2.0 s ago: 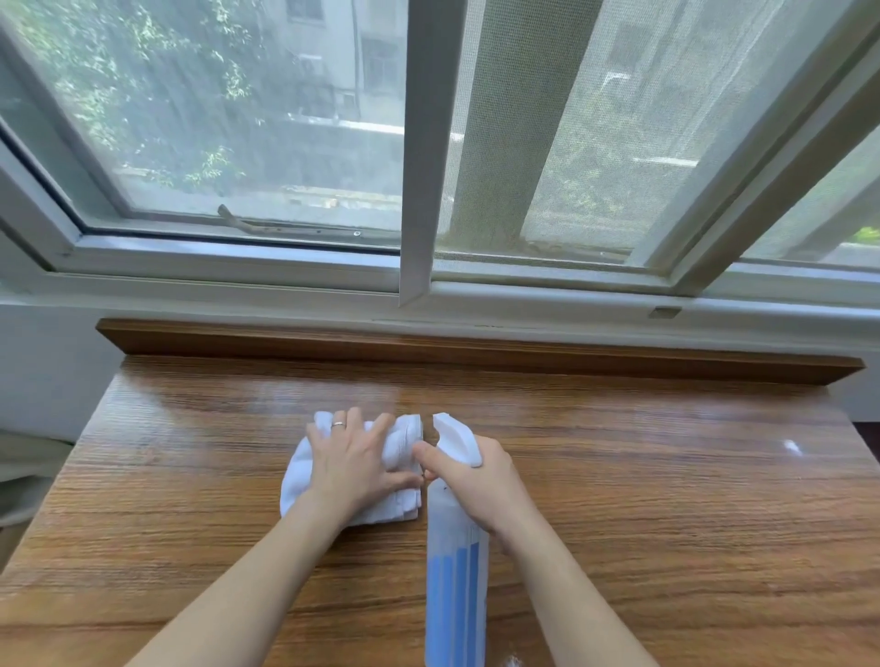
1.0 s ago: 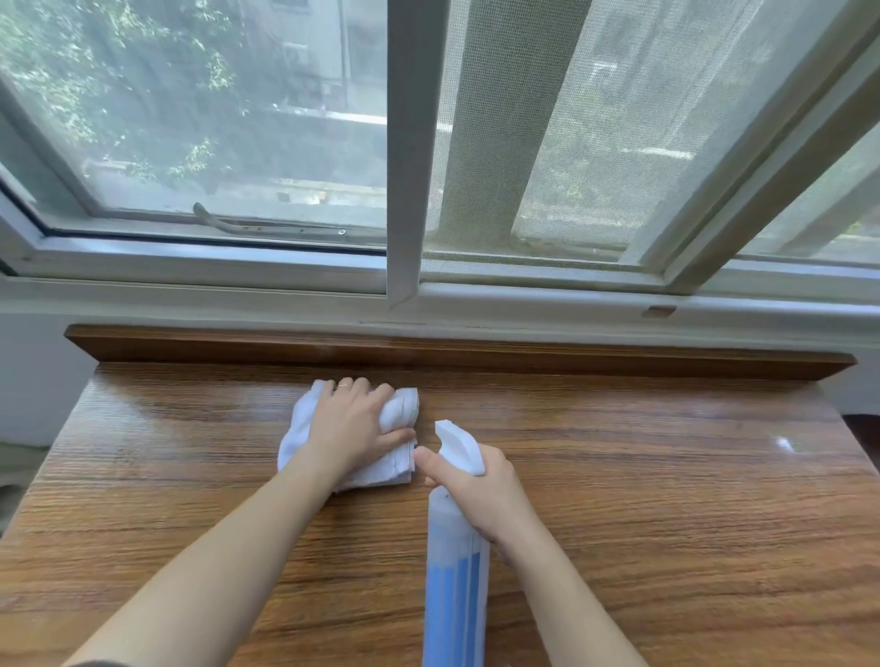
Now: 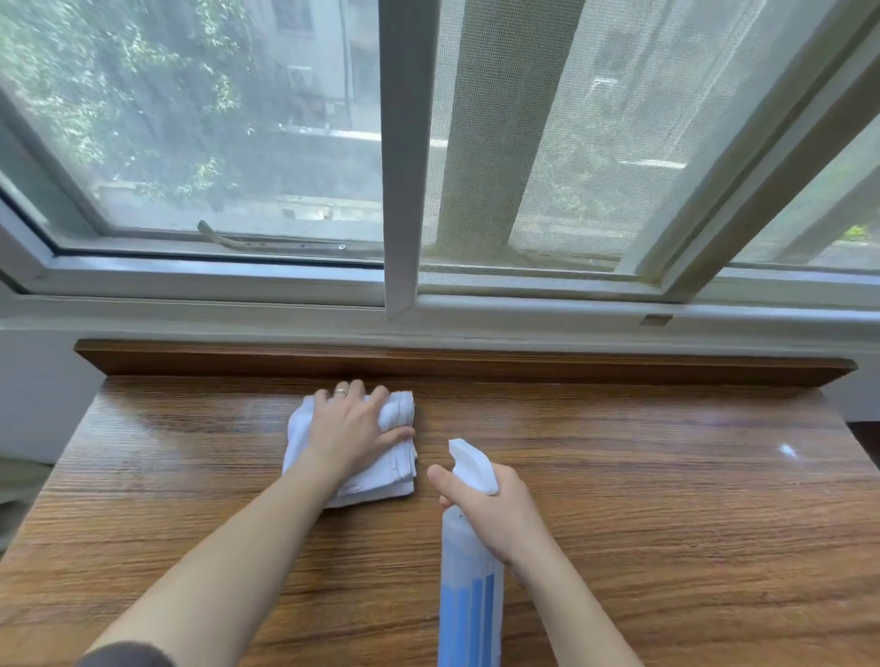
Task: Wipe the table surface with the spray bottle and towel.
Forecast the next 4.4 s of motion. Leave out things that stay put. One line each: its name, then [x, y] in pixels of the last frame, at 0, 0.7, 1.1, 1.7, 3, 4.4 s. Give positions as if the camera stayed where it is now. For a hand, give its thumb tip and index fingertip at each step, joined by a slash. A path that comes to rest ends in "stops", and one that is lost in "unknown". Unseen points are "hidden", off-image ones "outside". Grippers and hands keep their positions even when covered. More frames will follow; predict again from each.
folded white towel: [351, 448] [349, 458] [354, 456] [394, 429] [392, 435] [376, 542]
spray bottle with blue liquid: [472, 580] [505, 599] [507, 583] [508, 545] [520, 578] [541, 631]
left hand: [411, 430]/[374, 409] [411, 443]/[377, 415] [415, 439]/[380, 420] [450, 409]/[420, 383] [451, 424]/[431, 388] [438, 535]/[413, 499]
right hand: [435, 468]/[449, 494] [465, 476]/[480, 514] [468, 465]/[481, 507] [471, 440]/[476, 471] [480, 460]/[488, 498] [497, 496]/[506, 523]

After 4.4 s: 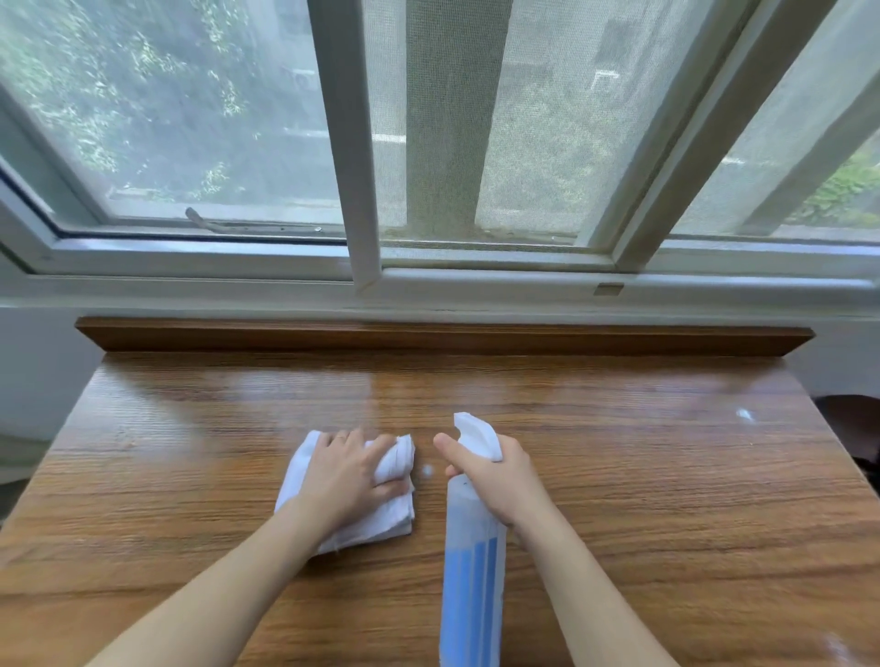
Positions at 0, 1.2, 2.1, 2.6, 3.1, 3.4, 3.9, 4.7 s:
folded white towel: [346, 491] [347, 532] [358, 511] [339, 627] [351, 583] [355, 570] outside [351, 622]
spray bottle with blue liquid: [474, 547] [482, 596] [508, 626] outside outside outside outside outside
left hand: [403, 484]/[383, 455] [410, 528]/[388, 488] [428, 510]/[399, 451] [415, 642]/[388, 572] [423, 570]/[393, 516] [426, 562]/[399, 504] outside/[388, 646] [427, 612]/[394, 558]
right hand: [438, 433]/[452, 462] [440, 470]/[451, 504] [447, 502]/[463, 531] [406, 540]/[425, 566] [423, 611]/[440, 641] [435, 621]/[448, 649] [431, 637]/[449, 653] [438, 652]/outside

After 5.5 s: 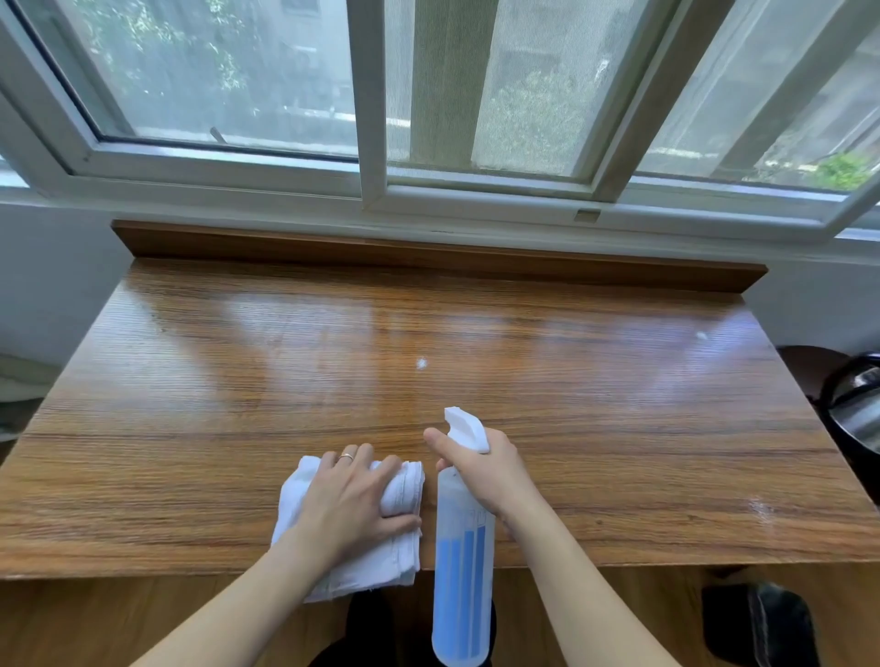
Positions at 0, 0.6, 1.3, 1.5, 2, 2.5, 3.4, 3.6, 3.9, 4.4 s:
folded white towel: [351, 525] [350, 475] [351, 474] [353, 469] [375, 419] [382, 397] [394, 371] [400, 347] [402, 349] [402, 370]
spray bottle with blue liquid: [465, 538] [464, 532] [464, 520] [459, 509] [482, 478] [483, 469] [492, 443] [503, 435] [509, 427] [507, 419]
left hand: [417, 524]/[388, 478] [414, 470]/[380, 425] [414, 462]/[380, 429] [418, 456]/[384, 426] [431, 401]/[396, 381] [437, 388]/[408, 367] [444, 352]/[411, 340] [450, 328]/[421, 314] [452, 336]/[422, 324] [453, 356]/[422, 342]
right hand: [430, 427]/[443, 452] [431, 424]/[445, 452] [430, 417]/[443, 445] [432, 405]/[444, 433] [455, 381]/[465, 413] [452, 375]/[460, 409] [459, 360]/[469, 392] [471, 355]/[480, 389] [478, 345]/[485, 379] [476, 340]/[481, 374]

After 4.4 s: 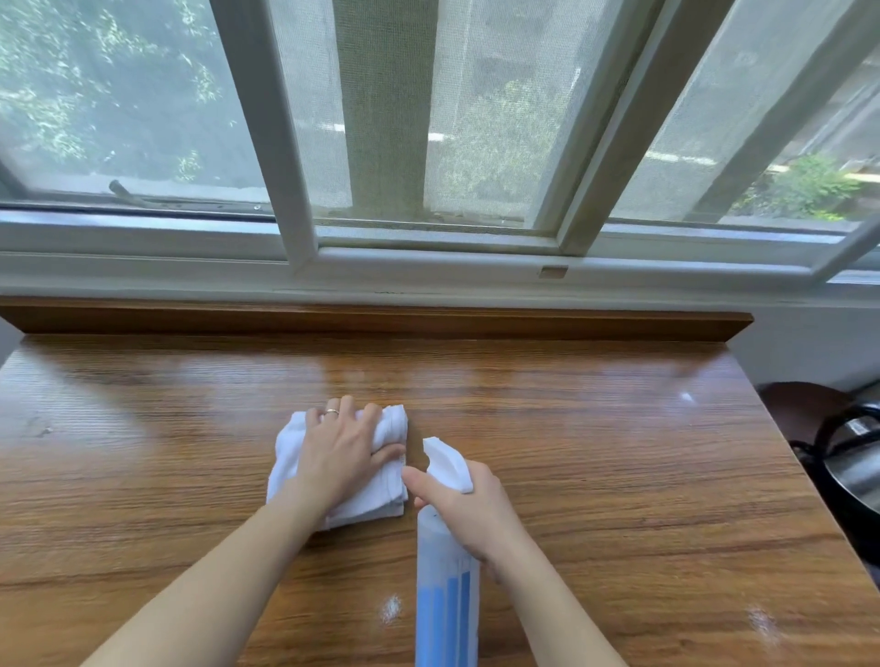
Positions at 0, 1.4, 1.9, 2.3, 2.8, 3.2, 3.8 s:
folded white towel: [340, 466] [354, 422] [354, 393] [351, 412] [358, 378] [356, 402] [354, 416]
spray bottle with blue liquid: [448, 575] [439, 524] [448, 501] [455, 486] [459, 497] [458, 509] [461, 538]
left hand: [401, 447]/[366, 426] [410, 407]/[385, 386] [406, 381]/[385, 360] [402, 397]/[379, 376] [405, 366]/[388, 345] [408, 396]/[391, 380] [404, 396]/[382, 383]
right hand: [408, 468]/[420, 498] [401, 426]/[410, 450] [412, 409]/[427, 432] [421, 391]/[433, 417] [420, 404]/[437, 434] [421, 409]/[435, 435] [417, 433]/[436, 461]

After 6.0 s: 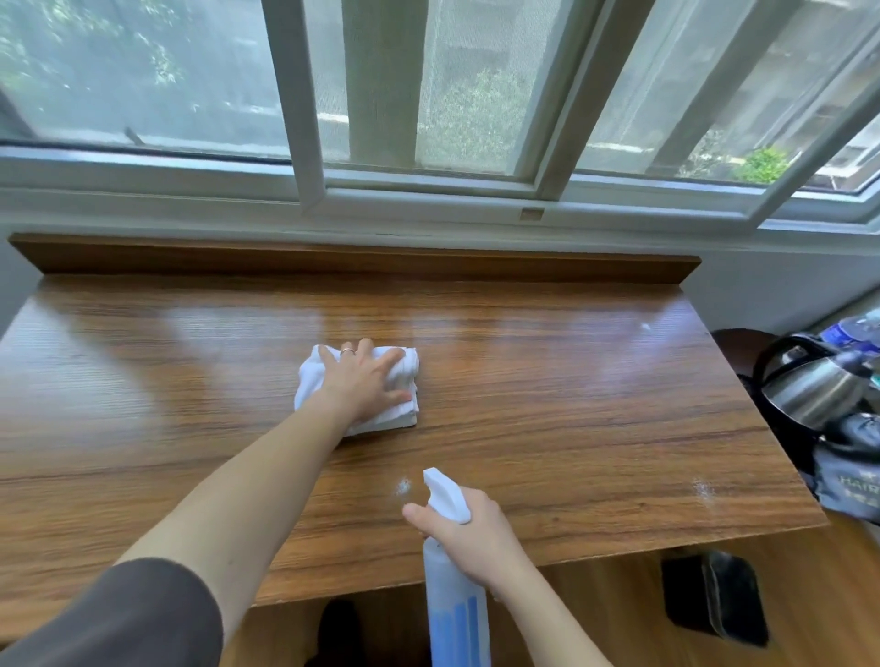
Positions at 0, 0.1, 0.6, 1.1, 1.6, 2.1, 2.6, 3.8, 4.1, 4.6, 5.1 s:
folded white towel: [357, 389] [359, 390] [359, 389] [361, 418] [365, 512] [375, 494] [373, 508] [388, 574] [389, 544] [398, 543] [408, 545]
spray bottle with blue liquid: [457, 602] [461, 610] [483, 624] [494, 597] [496, 565] [498, 559] [503, 576] [519, 605] [528, 605] [529, 602] [543, 602]
left hand: [410, 389]/[398, 352] [410, 389]/[399, 353] [411, 386]/[400, 350] [414, 416]/[404, 383] [424, 508]/[410, 478] [431, 477]/[411, 452] [435, 500]/[407, 479] [452, 564]/[423, 532] [450, 516]/[423, 489] [461, 528]/[431, 504] [471, 524]/[442, 493]
right hand: [405, 504]/[435, 526] [404, 514]/[439, 536] [415, 536]/[461, 551] [437, 501]/[463, 522] [449, 469]/[459, 492] [449, 465]/[457, 486] [456, 480]/[462, 497] [464, 508]/[479, 525] [473, 508]/[485, 529] [478, 503]/[489, 522] [493, 503]/[504, 522]

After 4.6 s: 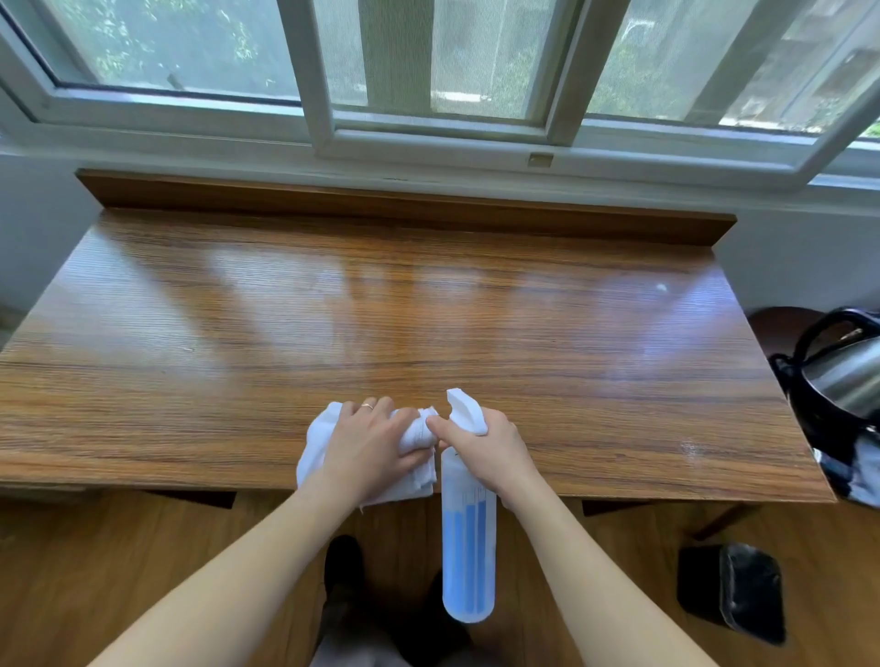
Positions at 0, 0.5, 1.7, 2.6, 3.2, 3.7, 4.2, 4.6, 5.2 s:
folded white towel: [369, 454] [378, 457] [389, 440] [389, 446] [427, 457] [442, 398] [438, 450] [450, 413] [446, 441]
spray bottle with blue liquid: [469, 507] [485, 511] [501, 535] [530, 533] [534, 496] [535, 473] [537, 458] [544, 451] [550, 436]
left hand: [427, 447]/[406, 426] [438, 445]/[417, 418] [452, 432]/[423, 400] [457, 438]/[418, 404] [494, 447]/[455, 420] [502, 385]/[462, 370] [503, 450]/[470, 418] [510, 401]/[474, 385] [507, 443]/[478, 413]
right hand: [432, 415]/[446, 437] [447, 418]/[462, 441] [467, 437]/[478, 458] [481, 444]/[503, 464] [500, 411]/[514, 428] [499, 393]/[506, 404] [501, 375]/[513, 391] [509, 369]/[520, 384] [513, 352]/[526, 373]

